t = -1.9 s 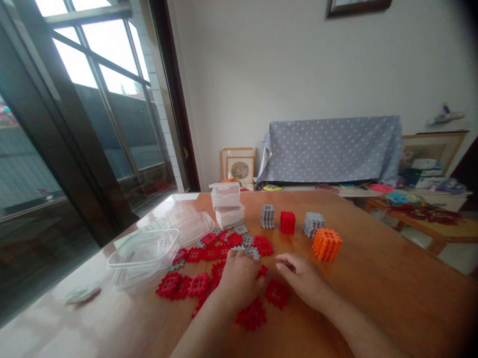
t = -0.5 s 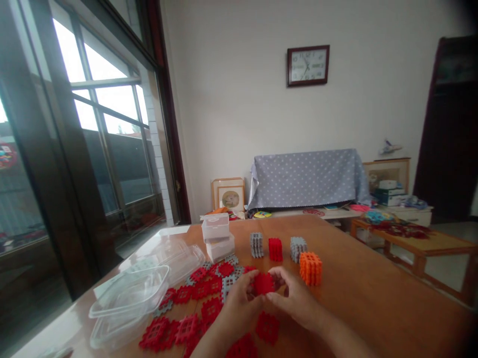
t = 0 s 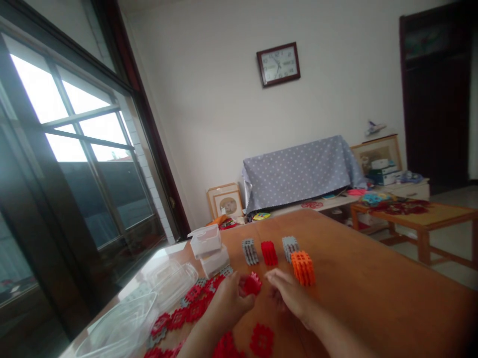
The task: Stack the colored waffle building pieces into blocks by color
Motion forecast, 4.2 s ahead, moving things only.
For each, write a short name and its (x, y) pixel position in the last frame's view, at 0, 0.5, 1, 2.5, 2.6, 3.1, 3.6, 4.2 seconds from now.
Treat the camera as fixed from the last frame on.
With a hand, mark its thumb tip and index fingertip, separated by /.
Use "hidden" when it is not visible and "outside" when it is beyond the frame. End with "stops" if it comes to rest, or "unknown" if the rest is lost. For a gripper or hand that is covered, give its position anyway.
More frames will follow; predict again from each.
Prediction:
red waffle piece: (251, 285) (265, 239) (268, 242) stops
red waffle piece: (262, 340) hidden hidden (264, 342) (263, 341) (257, 325) (250, 295) (256, 292)
left hand: (252, 298)/(253, 283) (262, 246)/(264, 240) (265, 247)/(267, 242) outside/(261, 322) outside/(261, 323) (256, 340)/(259, 338) (248, 304)/(248, 303) (256, 299)/(258, 309)
right hand: (272, 278)/(264, 283) (272, 302)/(269, 305) (270, 304)/(267, 305) (274, 308)/(272, 313) (273, 308)/(272, 313) (266, 307)/(264, 313) (261, 292)/(259, 293) (262, 284)/(259, 286)

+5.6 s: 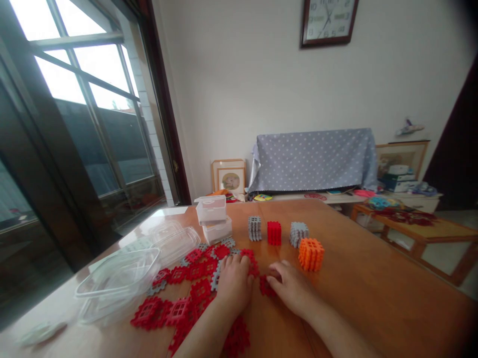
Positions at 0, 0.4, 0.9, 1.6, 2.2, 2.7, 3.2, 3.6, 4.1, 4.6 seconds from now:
red waffle piece: (250, 262) (260, 270) (267, 272) (269, 268) (264, 265) (267, 277) (271, 282) stops
left hand: (249, 277)/(250, 271) (250, 268)/(251, 260) (256, 272)/(255, 267) (267, 293)/(268, 285) (255, 270)/(256, 279) (259, 267)/(260, 282) (251, 282)/(255, 277) (256, 286)/(260, 284) (257, 285)/(260, 281) (255, 289)/(261, 283)
right hand: (271, 278)/(269, 273) (273, 265)/(269, 261) (273, 266)/(268, 265) (275, 274)/(272, 253) (273, 273)/(267, 248) (272, 288)/(262, 265) (276, 297)/(270, 280) (279, 299)/(269, 274) (280, 299)/(272, 269) (277, 301)/(274, 285)

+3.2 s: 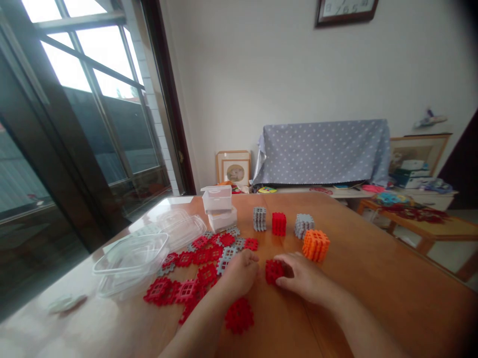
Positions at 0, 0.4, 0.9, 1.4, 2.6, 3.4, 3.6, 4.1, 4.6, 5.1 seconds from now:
right hand: (278, 282)/(273, 267) (281, 284)/(272, 261) (282, 285)/(275, 257) (280, 287)/(277, 272) (277, 276)/(273, 255) (282, 285)/(279, 272) (280, 280)/(278, 270) (275, 273)/(271, 258) (276, 276)/(273, 256) (255, 312)/(246, 286)

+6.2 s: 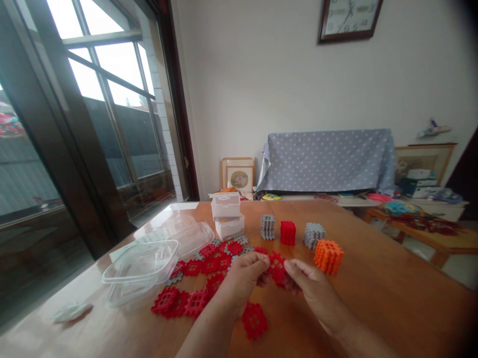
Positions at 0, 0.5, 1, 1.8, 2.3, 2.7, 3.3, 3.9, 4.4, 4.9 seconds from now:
red waffle piece: (277, 267) (279, 267) (286, 272) (284, 275) hidden hidden hidden hidden hidden hidden
red waffle piece: (255, 320) (255, 320) (255, 320) (254, 321) (276, 281) (279, 265) (282, 263) (285, 272) stops
left hand: (270, 260)/(269, 269) (273, 266)/(268, 268) (271, 258)/(267, 265) (248, 244)/(246, 250) (265, 255)/(265, 261) (276, 266)/(269, 267) (280, 267)/(273, 270) (274, 255)/(276, 267) stops
right hand: (288, 263)/(282, 275) (285, 277)/(283, 253) (292, 277)/(289, 261) (260, 338)/(253, 307) (280, 272)/(274, 282) (294, 258)/(287, 257) (286, 273)/(285, 252) (290, 283)/(288, 259) (296, 287)/(297, 282) (297, 283)/(295, 282)

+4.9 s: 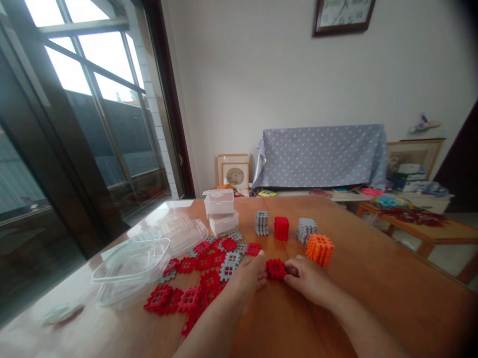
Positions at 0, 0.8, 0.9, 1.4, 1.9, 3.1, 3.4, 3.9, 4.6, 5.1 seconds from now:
red waffle piece: (253, 249) (254, 249) (253, 251) (253, 259) (247, 248) (268, 255) (273, 262) (279, 261) (277, 266) (277, 266)
left hand: (268, 251)/(269, 263) (258, 266)/(261, 251) (255, 266)/(258, 253) (252, 268)/(254, 255) (242, 252)/(247, 249) (272, 256)/(272, 251) (270, 261)/(272, 257) (252, 253)/(251, 249) (257, 274)/(261, 261) (258, 268)/(259, 256)
right hand: (289, 277)/(287, 276) (292, 261)/(284, 256) (291, 260)/(284, 257) (291, 256)/(285, 256) (290, 256)/(284, 257) (277, 270)/(271, 254) (281, 273)/(276, 246) (284, 268)/(281, 251) (284, 272)/(280, 253) (284, 264)/(282, 250)

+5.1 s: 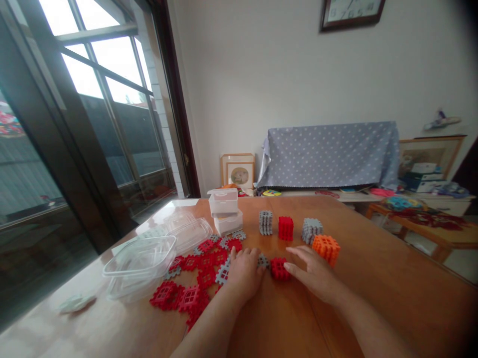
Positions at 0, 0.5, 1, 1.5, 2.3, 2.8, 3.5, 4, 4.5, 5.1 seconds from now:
gray waffle piece: (263, 262) (270, 247) (281, 258) (283, 259) (283, 255) (263, 216) (265, 211) stops
left hand: (262, 267)/(263, 255) (272, 257)/(262, 233) (277, 268)/(280, 242) (280, 259)/(272, 263) (275, 271)/(278, 246) (258, 226)/(256, 217) (261, 219)/(260, 211) (262, 220)/(258, 208) (245, 226)/(247, 224) (230, 261)/(219, 255)
right hand: (288, 263)/(286, 250) (288, 256)/(283, 253) (290, 255)/(291, 267) (289, 251)/(282, 253) (291, 251)/(283, 247) (299, 245)/(290, 246) (291, 247)/(284, 252) (291, 247)/(284, 251) (293, 249)/(287, 253) (289, 255)/(283, 257)

